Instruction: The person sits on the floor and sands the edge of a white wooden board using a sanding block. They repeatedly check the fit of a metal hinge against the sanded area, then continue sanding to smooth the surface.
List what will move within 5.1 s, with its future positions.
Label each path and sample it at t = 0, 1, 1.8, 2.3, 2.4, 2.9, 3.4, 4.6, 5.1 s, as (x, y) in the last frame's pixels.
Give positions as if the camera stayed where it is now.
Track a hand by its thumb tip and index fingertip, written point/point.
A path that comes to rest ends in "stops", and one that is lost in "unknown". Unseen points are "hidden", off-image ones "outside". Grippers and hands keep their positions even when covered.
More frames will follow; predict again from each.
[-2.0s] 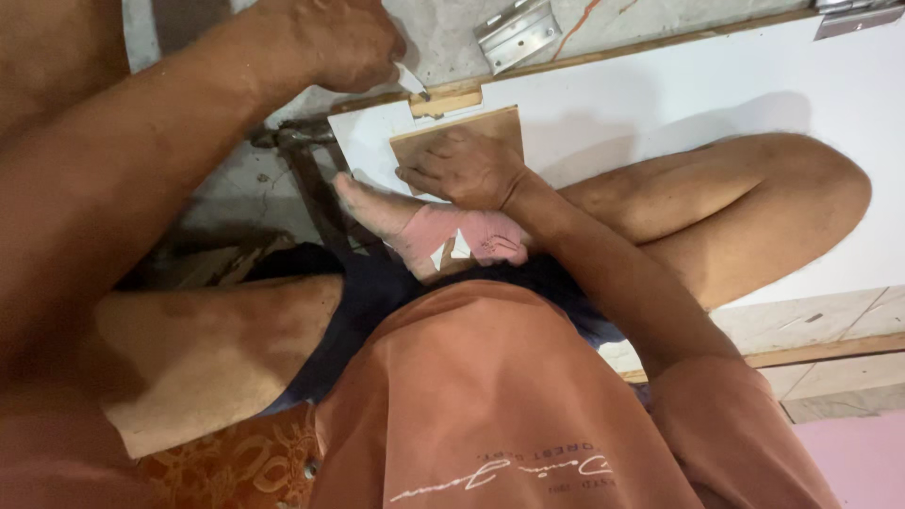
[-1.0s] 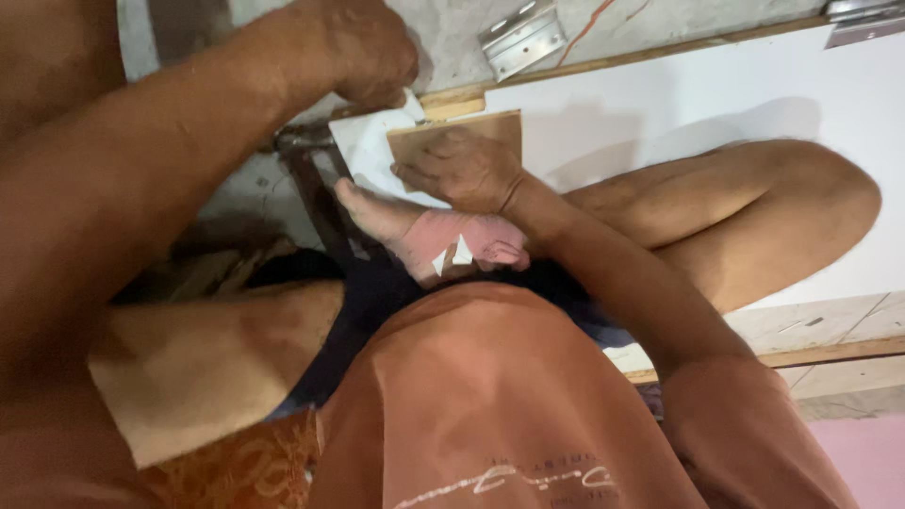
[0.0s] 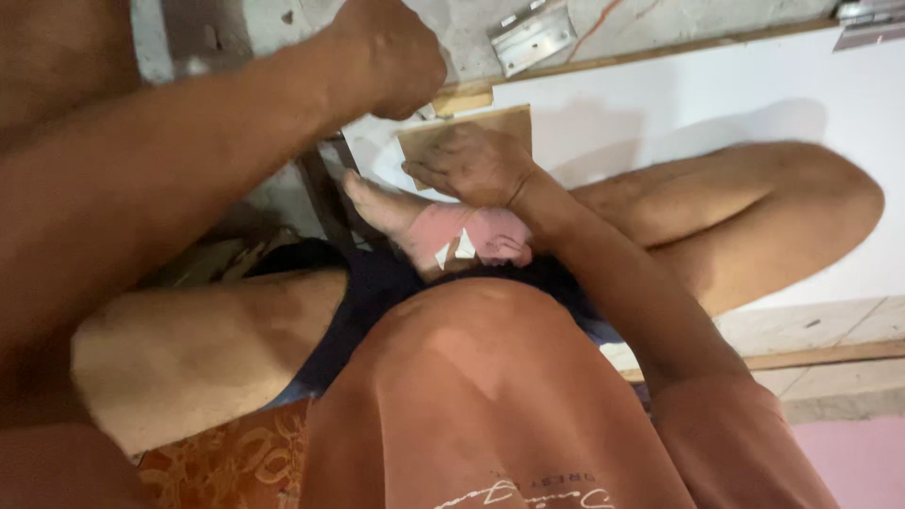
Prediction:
white utility knife: (424, 107) (450, 100) (444, 24) (446, 75) (439, 84) (431, 88) (450, 97) stops
left hand: (401, 102)/(397, 92) (424, 119)/(438, 89) (413, 54)/(423, 26) (434, 82)/(419, 65) (425, 87)/(412, 75) (422, 96)/(409, 77) (434, 102)/(432, 84) (432, 96)/(422, 80) (434, 109)/(428, 92)

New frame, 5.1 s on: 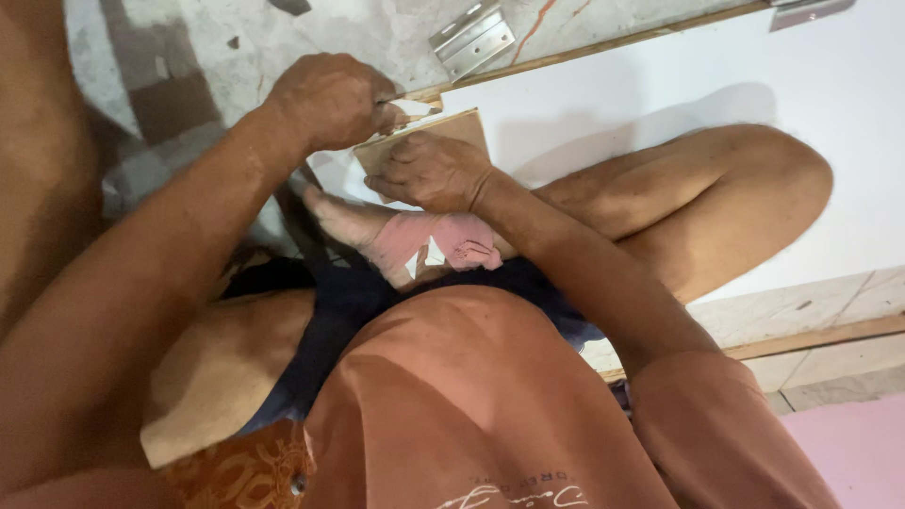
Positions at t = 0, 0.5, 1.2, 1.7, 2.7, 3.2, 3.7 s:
white utility knife: (404, 106) (421, 117) (409, 113) (422, 113) (390, 119) (382, 123) (400, 142)
flat brown wooden block: (426, 153) (441, 143) (433, 144) (437, 143) (431, 148) (428, 145) (451, 129)
left hand: (394, 121)/(389, 105) (401, 132)/(392, 128) (404, 122)/(393, 106) (411, 125)/(390, 120) (377, 130)/(364, 123) (358, 132)/(352, 123) (382, 147)/(380, 135)
right hand: (403, 193)/(372, 181) (396, 190)/(392, 186) (398, 189)/(371, 178) (394, 186)/(371, 181) (402, 190)/(373, 178) (404, 188)/(374, 178) (419, 165)/(412, 157)

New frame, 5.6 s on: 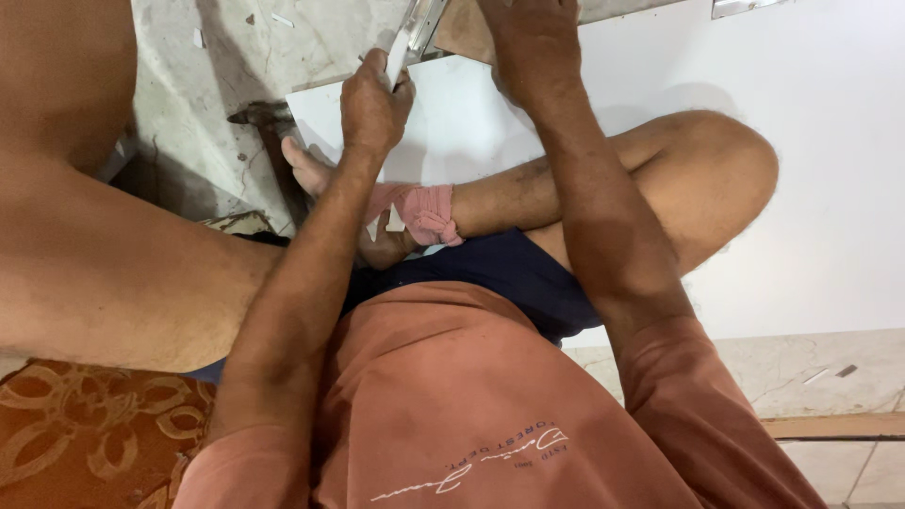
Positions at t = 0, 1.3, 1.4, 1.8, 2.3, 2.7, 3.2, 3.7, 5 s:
white utility knife: (397, 54) outside stops
flat brown wooden block: (484, 28) outside outside outside stops
silver metal hinge: (424, 23) (424, 23) (426, 5) outside (373, 80) (384, 77) (336, 5) (383, 73) (386, 58)
left hand: (404, 75)/(391, 72) outside outside (376, 7)/outside (372, 102)/(370, 73) (385, 98)/(381, 72) (344, 36)/(333, 14) (381, 95)/(385, 65) (388, 87)/(391, 43)
right hand: (516, 41)/outside outside outside (456, 44)/outside (443, 57)/(433, 6) (441, 60)/(430, 8) (438, 64)/(424, 14) (436, 67)/(422, 16) (409, 74)/(412, 68)

